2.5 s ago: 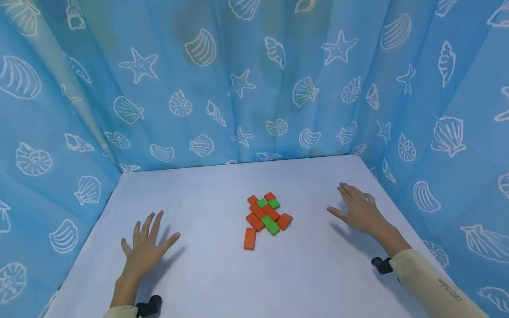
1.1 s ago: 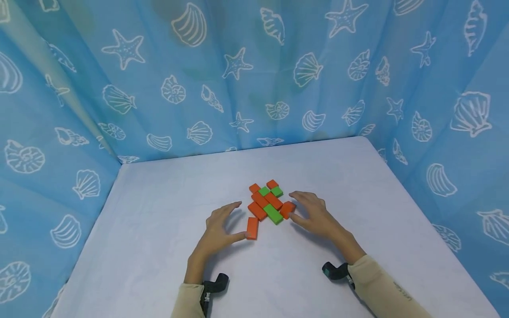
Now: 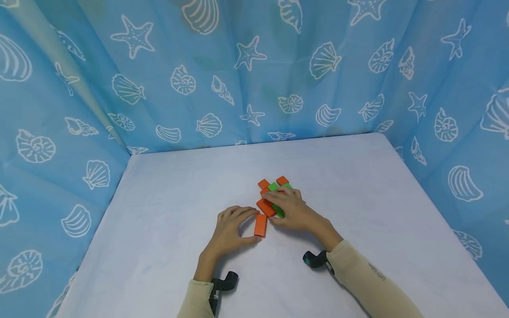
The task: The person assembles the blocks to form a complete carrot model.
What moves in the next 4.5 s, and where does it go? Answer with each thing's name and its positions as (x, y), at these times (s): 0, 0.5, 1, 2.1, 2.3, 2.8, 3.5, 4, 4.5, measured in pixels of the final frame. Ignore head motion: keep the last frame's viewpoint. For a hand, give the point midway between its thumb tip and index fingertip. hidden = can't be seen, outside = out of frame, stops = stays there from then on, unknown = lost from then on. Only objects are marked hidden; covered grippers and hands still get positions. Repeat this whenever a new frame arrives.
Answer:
long orange block: (266, 208) (265, 208) (268, 212) (270, 224) stops
long orange block: (283, 198) (283, 198) (283, 198) (283, 198) (283, 198) (283, 198) (283, 198) (283, 198) (292, 192)
right hand: (269, 206) (267, 206) (268, 211) (271, 221) (272, 223) (272, 224) (271, 223) (283, 207) (279, 204)

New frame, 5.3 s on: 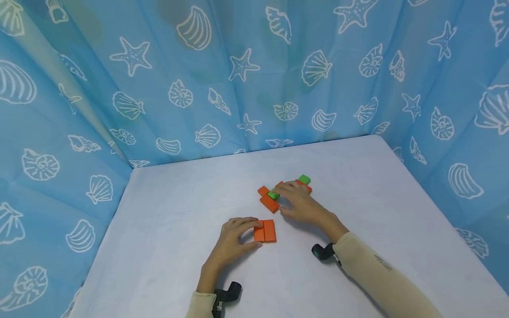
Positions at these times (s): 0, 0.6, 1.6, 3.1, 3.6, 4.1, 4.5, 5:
long orange block: (270, 204) (269, 205) (281, 223) (277, 229) stops
long green block: (289, 206) (295, 197) stops
right hand: (280, 197) (271, 205) (283, 221) (279, 226) (280, 223) (299, 205) (306, 199) (285, 186)

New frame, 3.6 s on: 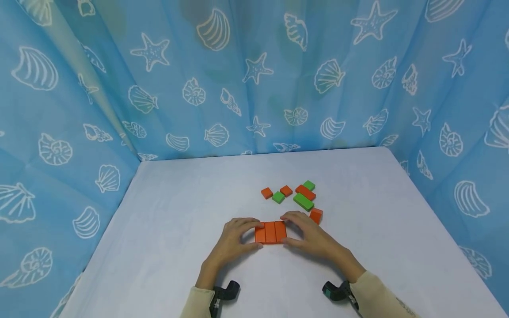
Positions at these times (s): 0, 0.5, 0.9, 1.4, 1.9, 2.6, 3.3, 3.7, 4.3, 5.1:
small orange square block: (286, 191) (286, 191) (286, 191) (286, 191) (286, 193) (289, 207) (298, 242) (296, 251) (279, 254) (268, 256)
right hand: (284, 226) (304, 210) (311, 205) (291, 190) (288, 190) (291, 203) (300, 236) (299, 247) (285, 252) (274, 253)

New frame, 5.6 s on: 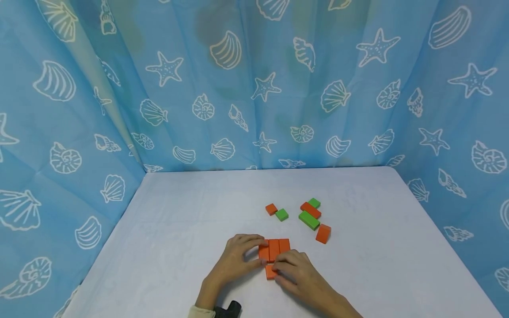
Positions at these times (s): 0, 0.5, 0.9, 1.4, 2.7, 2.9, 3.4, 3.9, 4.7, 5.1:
small orange square block: (271, 209) (271, 209) (271, 209) (271, 209) (271, 209) (271, 209) (270, 210) (271, 210) (284, 229) (290, 239)
right hand: (276, 270) (276, 269) (277, 268) (278, 262) (278, 207) (275, 205) (273, 207) (275, 208) (287, 227) (292, 236)

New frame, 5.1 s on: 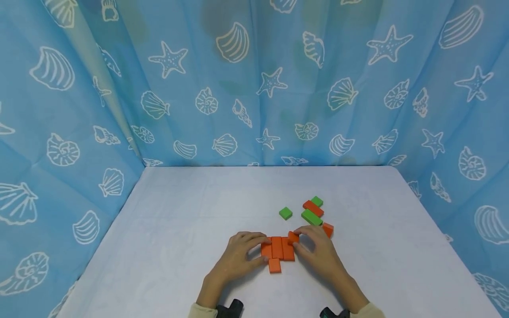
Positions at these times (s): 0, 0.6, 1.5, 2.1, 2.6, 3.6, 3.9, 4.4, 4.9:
small orange square block: (293, 238) (300, 253) (300, 271) (291, 271) (286, 268) stops
right hand: (296, 235) (303, 250) (301, 269) (294, 269) (288, 266) (292, 259) (297, 245) (303, 235) (307, 232)

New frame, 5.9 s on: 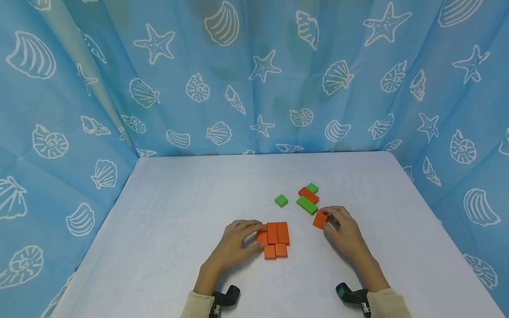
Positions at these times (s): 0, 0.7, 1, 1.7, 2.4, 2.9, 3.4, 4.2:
long orange block: (309, 195) (309, 195) (309, 195) (307, 196) (311, 222) (310, 262) (309, 274) (290, 275)
right hand: (324, 215) (321, 205) (321, 194) (309, 195) (310, 219) (303, 256) (312, 267) (298, 269)

